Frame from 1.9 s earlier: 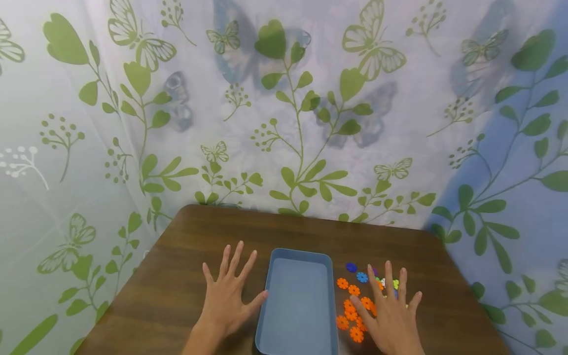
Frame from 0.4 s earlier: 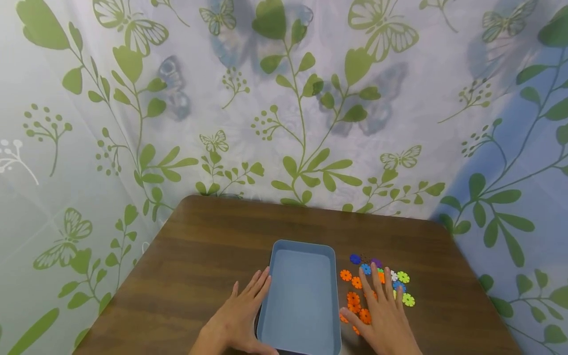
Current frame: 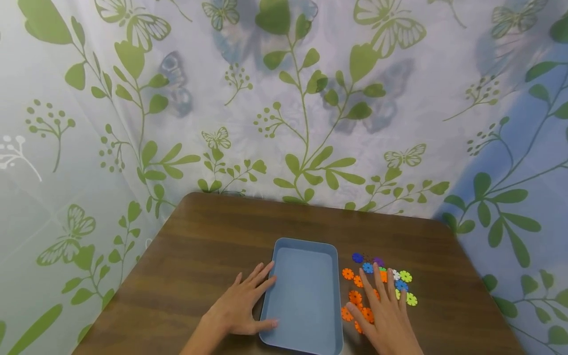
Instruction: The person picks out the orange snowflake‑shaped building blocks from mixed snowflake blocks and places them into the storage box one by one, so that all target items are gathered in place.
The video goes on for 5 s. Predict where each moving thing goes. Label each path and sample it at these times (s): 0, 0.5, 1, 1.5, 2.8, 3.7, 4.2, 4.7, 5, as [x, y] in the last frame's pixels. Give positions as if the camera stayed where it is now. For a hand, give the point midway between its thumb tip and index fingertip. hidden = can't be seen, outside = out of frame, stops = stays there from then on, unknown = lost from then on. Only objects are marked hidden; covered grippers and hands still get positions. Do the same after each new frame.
blue rectangular storage tray: [304, 294] [302, 291] [303, 287] [303, 282] stops
right hand: [358, 287] [358, 286] [358, 285] [359, 286] [361, 288] [363, 320] [365, 326] stops

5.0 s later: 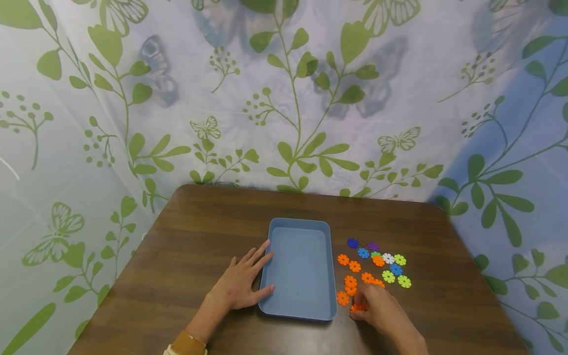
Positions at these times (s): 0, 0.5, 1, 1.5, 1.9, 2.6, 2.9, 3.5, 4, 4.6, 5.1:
orange snowflake block: [356, 310] [358, 312] [354, 301] [329, 280] [312, 275] [287, 281] [283, 284] [283, 291] stops
right hand: [358, 313] [359, 311] [357, 301] [331, 279] [313, 275] [287, 279] [282, 282] [282, 291] stops

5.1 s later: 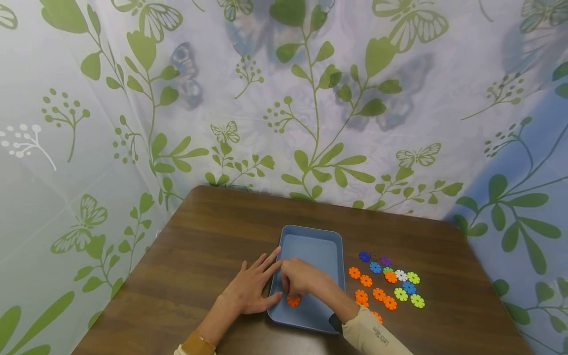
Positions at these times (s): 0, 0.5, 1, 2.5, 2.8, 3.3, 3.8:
right hand: [293, 299] [292, 297] [290, 281] [375, 254] [385, 262] [395, 271] [395, 276]

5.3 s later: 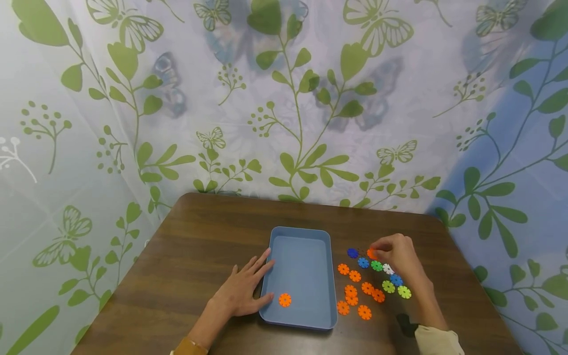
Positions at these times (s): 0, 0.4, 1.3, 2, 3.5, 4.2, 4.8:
orange snowflake block: [373, 253] [364, 244] [337, 233] [308, 240] [285, 270] [286, 281] [286, 282]
right hand: [379, 253] [370, 242] [343, 232] [313, 239] [289, 268] [290, 278] [288, 280]

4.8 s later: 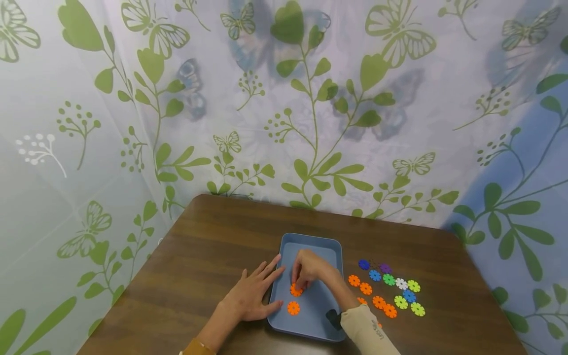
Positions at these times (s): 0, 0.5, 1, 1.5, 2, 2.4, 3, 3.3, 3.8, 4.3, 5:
right hand: [299, 288] [300, 289] [300, 289] [299, 287] [297, 275] [292, 264] [297, 243] [305, 238] [325, 233] [349, 235] [374, 252]

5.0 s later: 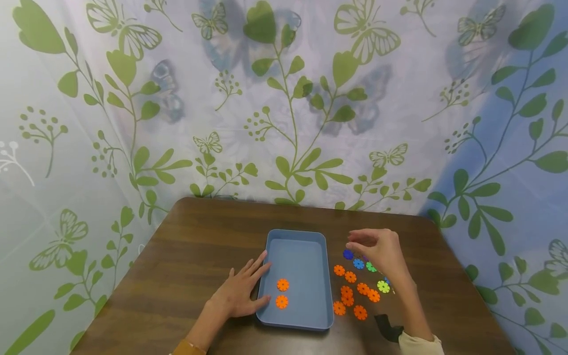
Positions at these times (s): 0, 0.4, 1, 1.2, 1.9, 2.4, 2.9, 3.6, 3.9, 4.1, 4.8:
right hand: [354, 241] [363, 257] [375, 280] [376, 286] [378, 295] [378, 297] [378, 298] [376, 296] [376, 294] [377, 291] [378, 282]

